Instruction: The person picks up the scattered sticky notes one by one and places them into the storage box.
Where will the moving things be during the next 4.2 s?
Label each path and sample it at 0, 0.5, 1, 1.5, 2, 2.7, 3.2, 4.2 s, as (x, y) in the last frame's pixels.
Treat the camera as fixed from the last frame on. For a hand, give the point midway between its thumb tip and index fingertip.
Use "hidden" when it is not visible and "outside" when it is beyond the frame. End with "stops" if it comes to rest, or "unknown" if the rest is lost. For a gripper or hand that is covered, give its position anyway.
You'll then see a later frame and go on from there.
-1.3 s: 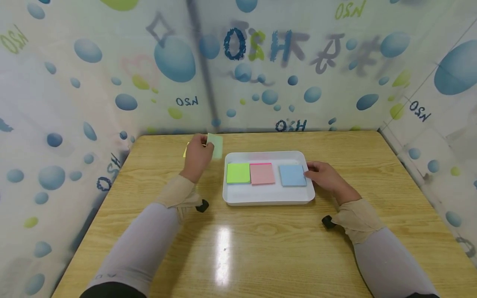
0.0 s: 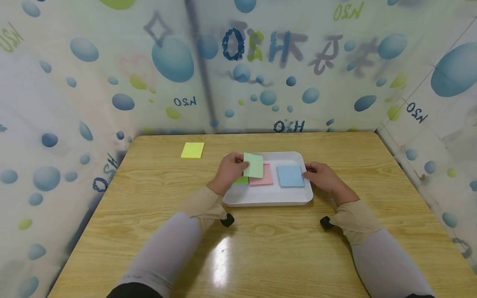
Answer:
pale green sticky note pad: (253, 166) (260, 171) (261, 173) stops
left hand: (243, 161) (248, 168) (249, 170) (249, 170) (249, 170) (235, 158) (212, 149) (183, 148)

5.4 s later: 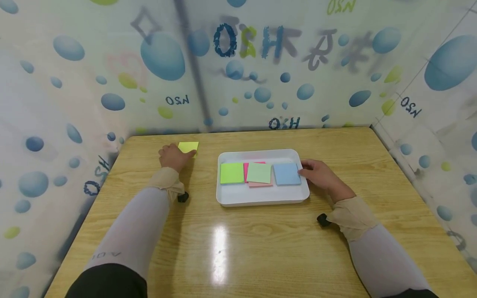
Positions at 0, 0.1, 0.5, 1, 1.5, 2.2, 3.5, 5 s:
yellow sticky note pad: (188, 148) (188, 148) (190, 148) (188, 151) (186, 150) (196, 146) (256, 158) (288, 172)
left hand: (181, 151) (182, 152) (181, 151) (180, 151) (175, 146) (185, 141) (246, 154) (270, 168)

